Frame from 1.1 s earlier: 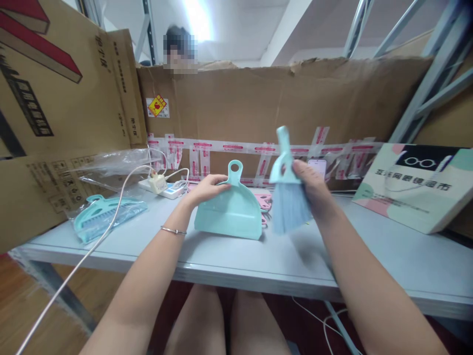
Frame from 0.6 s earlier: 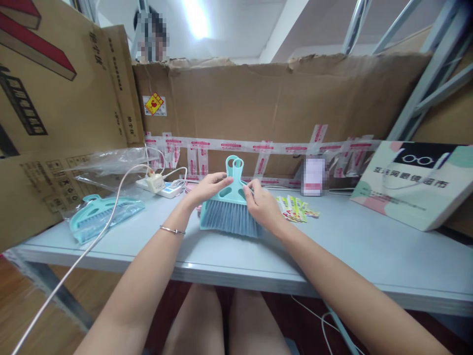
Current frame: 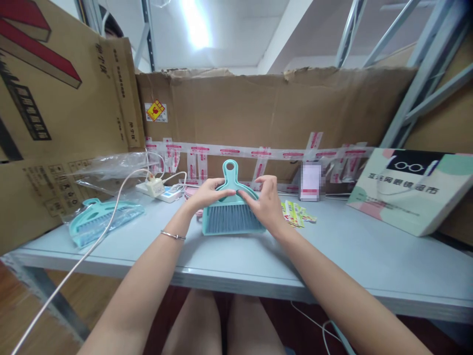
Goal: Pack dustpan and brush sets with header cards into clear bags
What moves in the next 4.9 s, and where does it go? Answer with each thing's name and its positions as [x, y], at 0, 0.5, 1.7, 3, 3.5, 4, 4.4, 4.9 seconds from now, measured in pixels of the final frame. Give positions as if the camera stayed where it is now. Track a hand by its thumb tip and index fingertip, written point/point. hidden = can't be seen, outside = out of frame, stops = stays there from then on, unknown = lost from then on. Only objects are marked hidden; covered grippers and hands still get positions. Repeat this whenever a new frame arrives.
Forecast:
teal dustpan: [232, 205] [230, 208] [227, 202] [226, 190] [225, 185] [237, 188] stops
teal hand brush: [232, 202] [230, 206] [227, 201] [226, 189] [224, 184] [236, 187] stops
yellow-green header card: [297, 213] [297, 213] [297, 213] [234, 195] [232, 186] [245, 190] stops
left hand: [238, 192]/[233, 193] [235, 190]/[232, 194] [229, 188]/[228, 189] [231, 194]/[224, 181] [228, 186]/[221, 177] [210, 168]/[207, 167] [148, 159]/[136, 152] [151, 161]/[132, 167]
right hand: [241, 191]/[253, 181] [236, 192]/[233, 199] [296, 201]/[299, 204] [248, 184]/[255, 188] [254, 182]/[268, 186] [243, 189]/[247, 186] stops

